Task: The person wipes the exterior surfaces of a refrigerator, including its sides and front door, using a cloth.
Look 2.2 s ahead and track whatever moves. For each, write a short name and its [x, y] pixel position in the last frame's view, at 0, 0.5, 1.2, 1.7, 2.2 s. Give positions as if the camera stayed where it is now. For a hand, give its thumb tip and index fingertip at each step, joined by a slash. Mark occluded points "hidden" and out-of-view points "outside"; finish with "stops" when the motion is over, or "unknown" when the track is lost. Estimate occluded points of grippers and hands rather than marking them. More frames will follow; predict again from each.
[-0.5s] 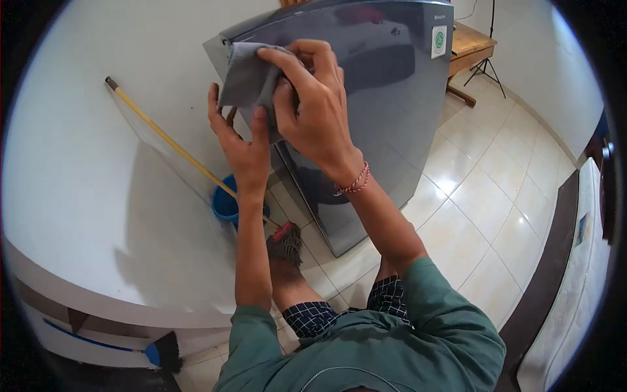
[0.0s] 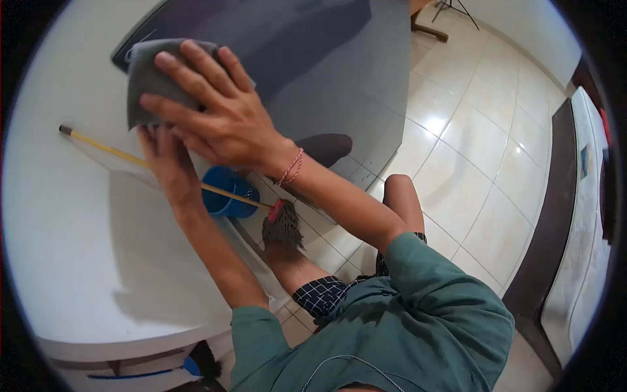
gray cleaning cloth: [167, 80] [304, 174] [352, 199] [368, 177] [364, 184]
left hand: [151, 127]/[148, 104] [196, 145]/[173, 125] [191, 147]/[194, 121] [203, 141]/[193, 122] [201, 148]/[190, 127]
right hand: [179, 132]/[150, 110] [299, 198]/[298, 174] [364, 183]/[350, 183] [376, 164]/[379, 164] [357, 184]/[365, 178]

